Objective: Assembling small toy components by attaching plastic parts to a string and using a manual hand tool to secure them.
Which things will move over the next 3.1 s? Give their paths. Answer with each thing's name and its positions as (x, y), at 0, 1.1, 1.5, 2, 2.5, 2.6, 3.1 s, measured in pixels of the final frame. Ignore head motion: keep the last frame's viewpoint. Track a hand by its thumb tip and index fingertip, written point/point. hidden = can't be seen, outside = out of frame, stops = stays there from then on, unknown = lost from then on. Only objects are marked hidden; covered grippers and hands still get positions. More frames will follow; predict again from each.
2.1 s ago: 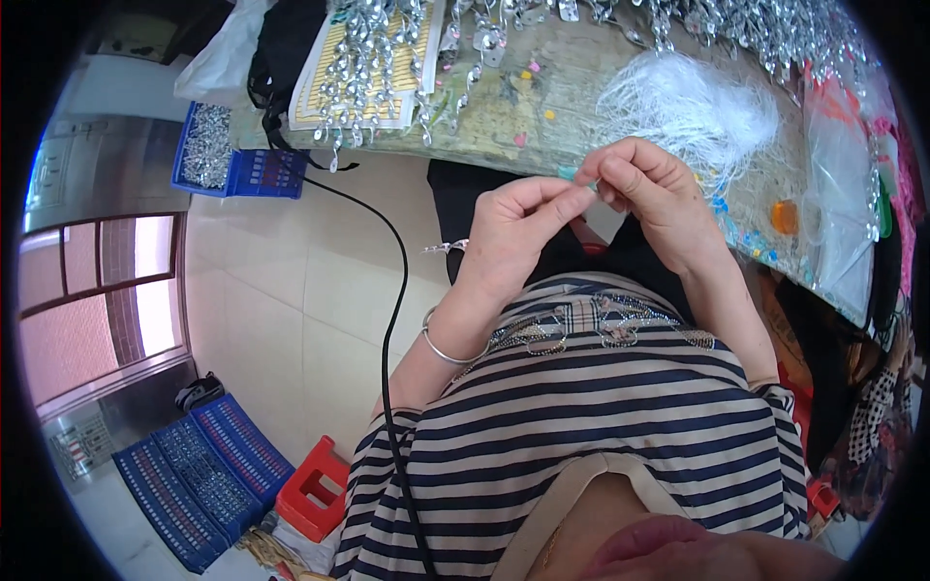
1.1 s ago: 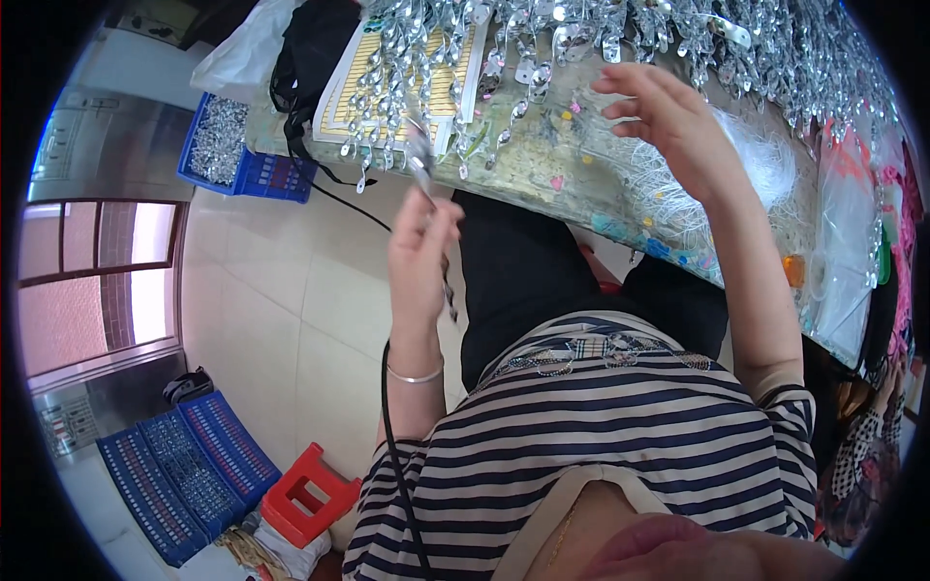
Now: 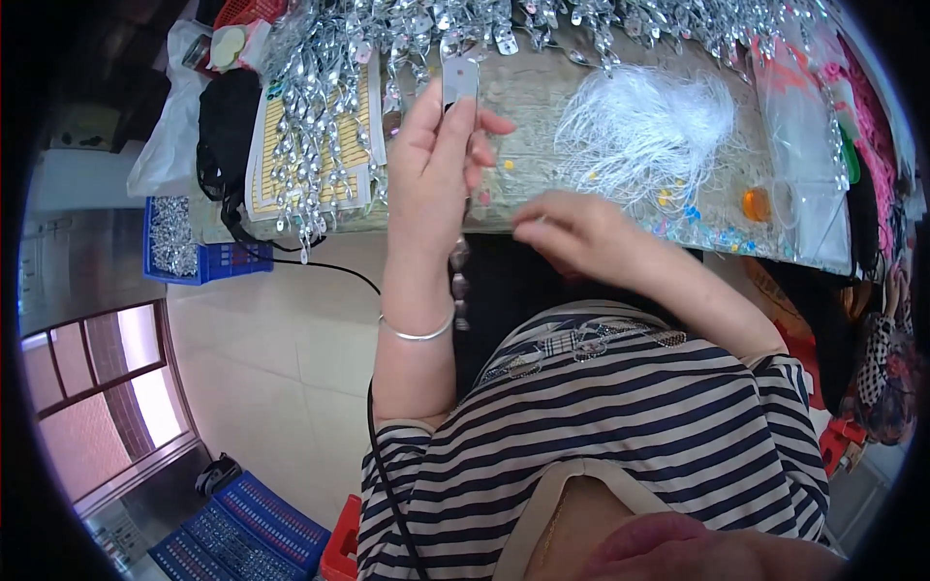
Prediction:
twisted silver metal strip: (462, 203) (489, 276) (482, 266) (493, 249) (497, 245) (495, 245) (485, 254)
thin white string: hidden (559, 102) (537, 161) (537, 158) (542, 162) (540, 162) (544, 148)
left hand: (466, 99)/(486, 86) (505, 215)/(515, 209) (509, 159)/(506, 151) (515, 141)/(524, 160) (532, 150)/(527, 152) (528, 150)/(520, 148) (521, 158)/(508, 147)
right hand: (536, 224)/(530, 214) (564, 85)/(565, 88) (553, 141)/(549, 139) (557, 155)/(554, 155) (558, 165)/(554, 162) (562, 165)/(559, 161) (579, 176)/(572, 113)

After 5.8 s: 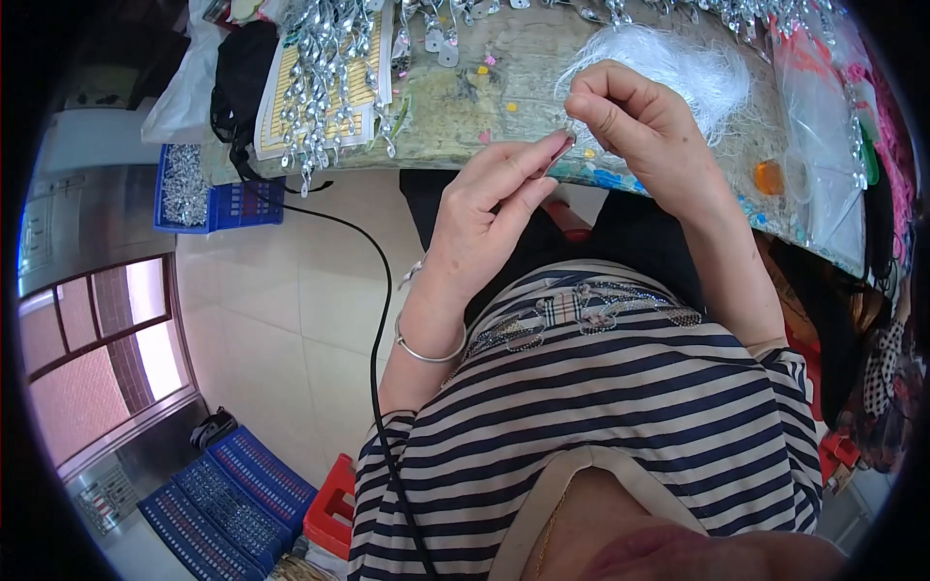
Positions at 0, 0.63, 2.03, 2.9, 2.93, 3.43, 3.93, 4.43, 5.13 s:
twisted silver metal strip: (487, 211) (480, 217) (425, 244) (427, 243) (427, 243) (428, 242) (425, 245) (414, 252) (425, 244)
thin white string: (568, 123) (541, 147) (556, 147) (558, 153) (557, 154) (554, 163) (554, 159) (559, 152) (536, 153)
left hand: (543, 187)/(556, 141) (535, 169)/(536, 154) (541, 164)/(549, 159) unknown
right hand: (574, 105)/(573, 111) (551, 142)/(554, 141) (579, 137)/(577, 135) (569, 134)/(560, 135) (569, 134)/(560, 135) (563, 154)/(558, 156) (561, 146)/(558, 153) (582, 130)/(591, 129) (556, 184)/(555, 174)

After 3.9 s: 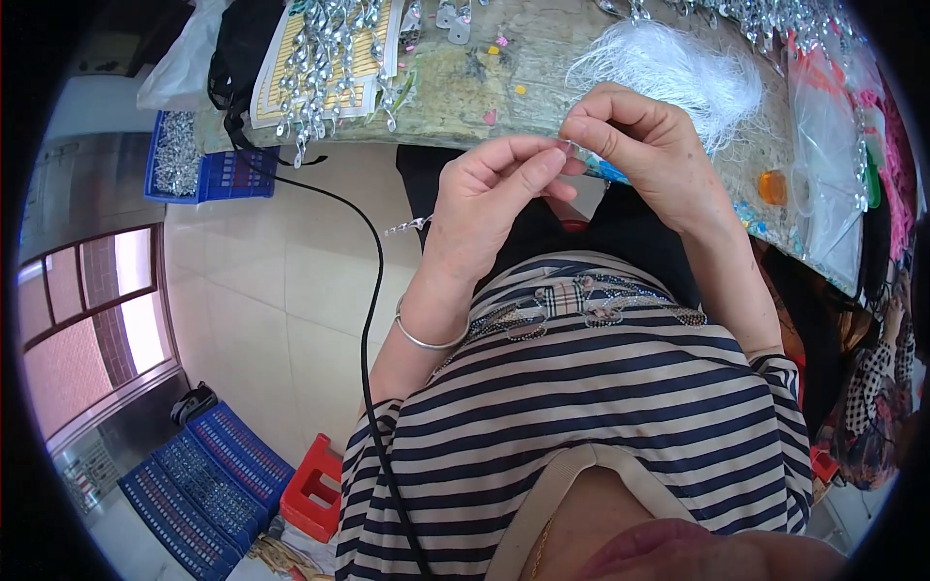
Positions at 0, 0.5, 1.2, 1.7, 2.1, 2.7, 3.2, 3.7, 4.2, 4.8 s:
twisted silver metal strip: (423, 222) (410, 229) (422, 221) (421, 222) (425, 222) (426, 223) (422, 228) (422, 228) (425, 229) (403, 231)
thin white string: (565, 144) (570, 137) (546, 136) (564, 156) (554, 149) (556, 154) (554, 154) (553, 150) (561, 148) (573, 139)
left hand: (558, 160)/(567, 150) (536, 162)/(539, 148) (541, 150)/(549, 144) (547, 161)/(551, 157) (552, 166)/(556, 161) (551, 172)/(554, 163) (543, 163)/(547, 159) (551, 166)/(553, 156) (555, 161)/(557, 150) (530, 181)/(538, 173)
right hand: (574, 131)/(570, 138) (596, 117)/(606, 117) (565, 169)/(565, 158) (578, 141)/(579, 139) (568, 131)/(561, 136) (579, 161)/(574, 148) (571, 160)/(569, 149) (571, 155)/(561, 149) (573, 143)/(561, 146) (637, 35)/(630, 54)

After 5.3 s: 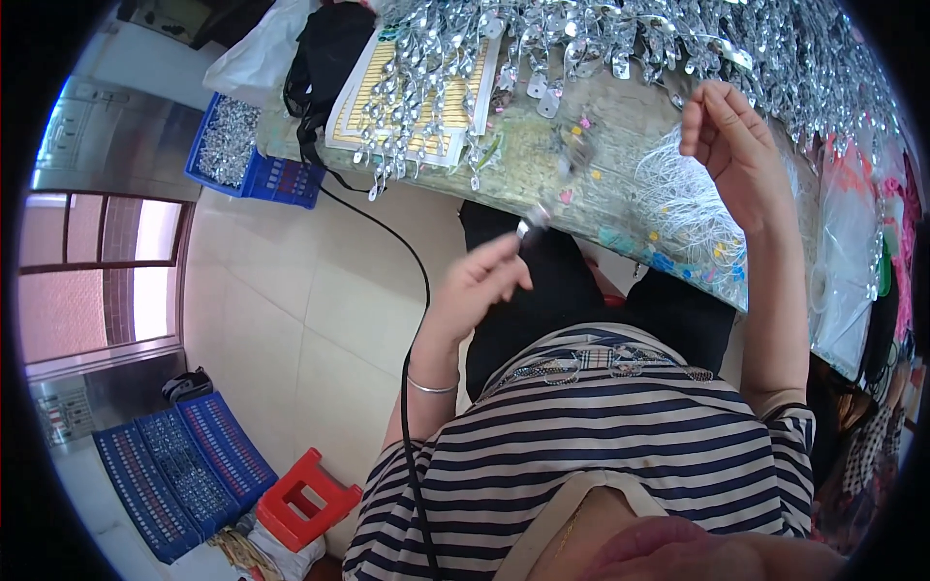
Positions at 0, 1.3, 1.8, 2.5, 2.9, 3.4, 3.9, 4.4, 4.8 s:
twisted silver metal strip: hidden hidden (576, 243) (550, 231) (550, 236) (583, 213) (596, 208) (561, 155) (567, 206)
thin white string: hidden hidden hidden hidden (661, 118) (671, 158) (672, 167) (636, 156) (638, 195)
left hand: (516, 259)/(526, 237) (491, 142)/(478, 114) (594, 133)/(606, 133) (574, 192)/(586, 183) (578, 202)/(586, 198) (650, 164)/(637, 152) (663, 163)/(655, 164) (606, 154)/(597, 160) (624, 188)/(618, 194)
right hand: (712, 97)/(692, 98) (655, 19)/(652, 12) (599, 255)/(576, 236) (658, 137)/(659, 132) (675, 123)/(674, 119) (695, 158)/(687, 152) (694, 166)/(689, 161) (743, 160)/(745, 139) (653, 203)/(644, 196)

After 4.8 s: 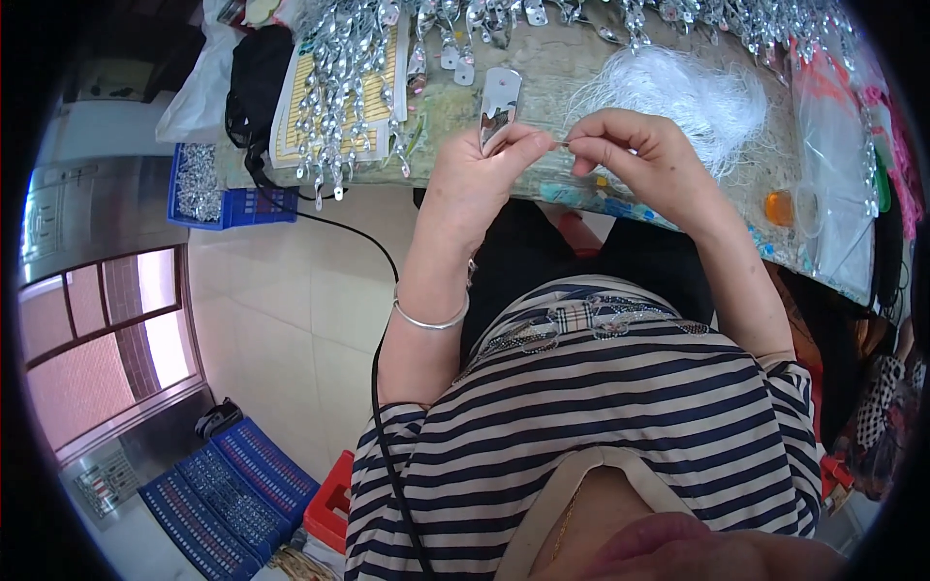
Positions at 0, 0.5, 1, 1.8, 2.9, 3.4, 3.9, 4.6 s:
twisted silver metal strip: (487, 174) (496, 196) (518, 161) (520, 185) (495, 234) (467, 252) (428, 280) (426, 274)
thin white string: (562, 144) (574, 124) (563, 108) (566, 127) (569, 172) (549, 214) (556, 174) (564, 160)
left hand: (543, 140)/(542, 148) (512, 135)/(526, 104) (545, 161)/(526, 102) (560, 192)/(548, 119) (553, 194)/(560, 173) (479, 226)/(485, 224) (545, 187)/(556, 180) (543, 182)/(555, 176)
right hand: (580, 149)/(571, 144) (601, 124)/(586, 122) (582, 122)/(583, 117) (573, 146)/(576, 123) (544, 159)/(543, 164) (658, 187)/(656, 183) (578, 180)/(563, 168) (589, 149)/(573, 140)

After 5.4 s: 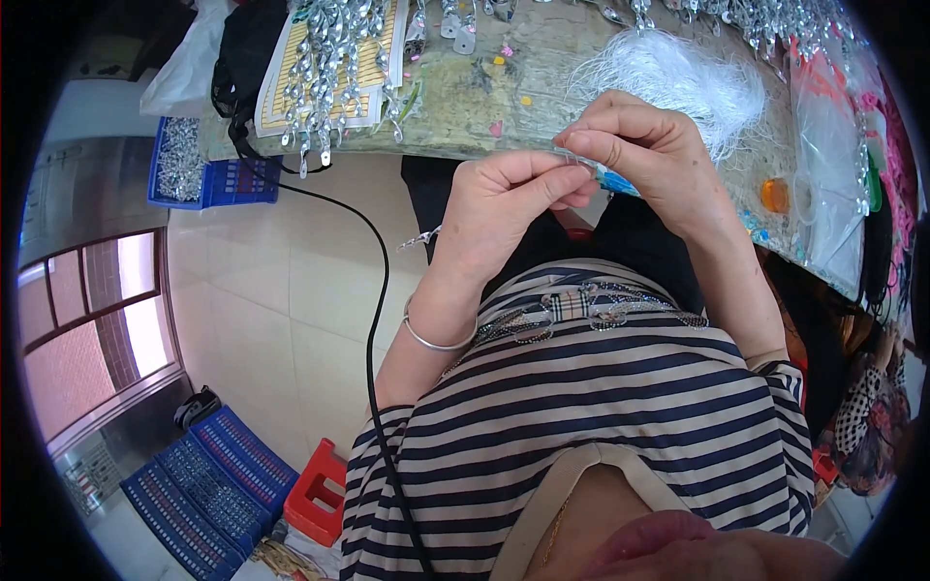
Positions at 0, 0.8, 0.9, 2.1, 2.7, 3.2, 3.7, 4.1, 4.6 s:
thin white string: (573, 157) (584, 139) (585, 145) (610, 138) (564, 178) (568, 163) stops
left hand: (574, 172)/(583, 169) (557, 157)/(564, 146) (558, 161)/(565, 149) (553, 174)/(553, 156) (556, 170)/(561, 159) (565, 178)/(567, 175) (552, 172)/(553, 166) (560, 183)/(558, 175) (551, 175)/(558, 167)
right hand: (579, 145)/(568, 144) (617, 124)/(585, 123) (612, 136)/(582, 131) (644, 129)/(627, 153) (581, 185)/(583, 176) (574, 151)/(572, 153) (590, 159)/(580, 150) (588, 172)/(583, 157) (575, 171)/(578, 159)

